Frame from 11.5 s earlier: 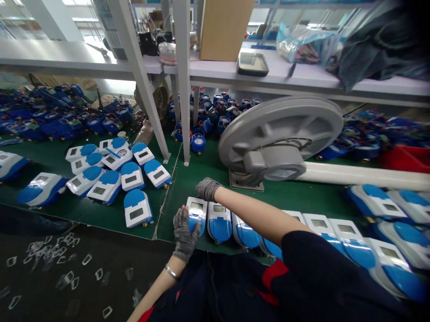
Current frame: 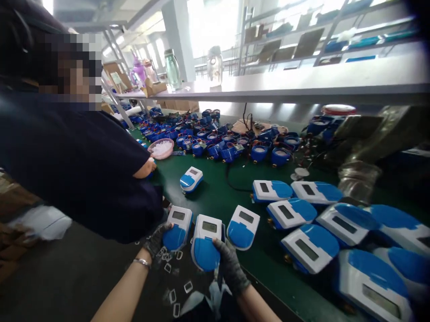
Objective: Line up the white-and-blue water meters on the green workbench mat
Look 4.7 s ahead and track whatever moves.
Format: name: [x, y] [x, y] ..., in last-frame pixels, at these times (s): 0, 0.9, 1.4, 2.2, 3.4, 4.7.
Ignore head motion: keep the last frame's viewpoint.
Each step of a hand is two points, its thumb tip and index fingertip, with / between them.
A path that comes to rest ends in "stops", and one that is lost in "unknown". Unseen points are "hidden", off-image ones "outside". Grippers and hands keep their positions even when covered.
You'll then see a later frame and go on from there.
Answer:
blue plastic cards: hidden [248, 202] [255, 212] hidden [247, 220] [355, 320]
white-and-blue water meter: [177, 227] [195, 193] [197, 194] [196, 194] [197, 195] hidden
white-and-blue water meter: [206, 241] [211, 205] [213, 206] [211, 206] [211, 206] hidden
white-and-blue water meter: [243, 227] [243, 227] [243, 227] [243, 227] [233, 219] hidden
left hand: [172, 224]/[177, 221] [202, 211]/[206, 200] [202, 213]/[207, 203] [192, 186]/[190, 181] [195, 192]/[194, 190] [293, 235]/[294, 226]
right hand: [215, 239]/[212, 229] [243, 200]/[244, 199] [251, 211]/[248, 210] unknown

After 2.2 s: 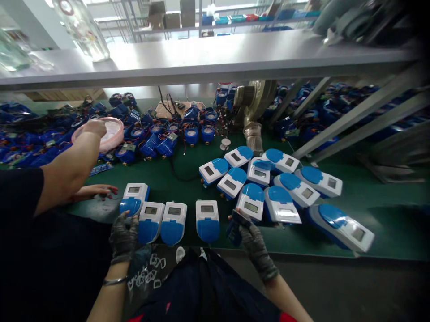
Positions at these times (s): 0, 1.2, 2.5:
blue plastic cards: hidden [210, 216] [299, 258]
white-and-blue water meter: [208, 220] [198, 218] hidden
left hand: [140, 217]/[134, 210] [148, 221]/[146, 215] [252, 222]/[247, 208]

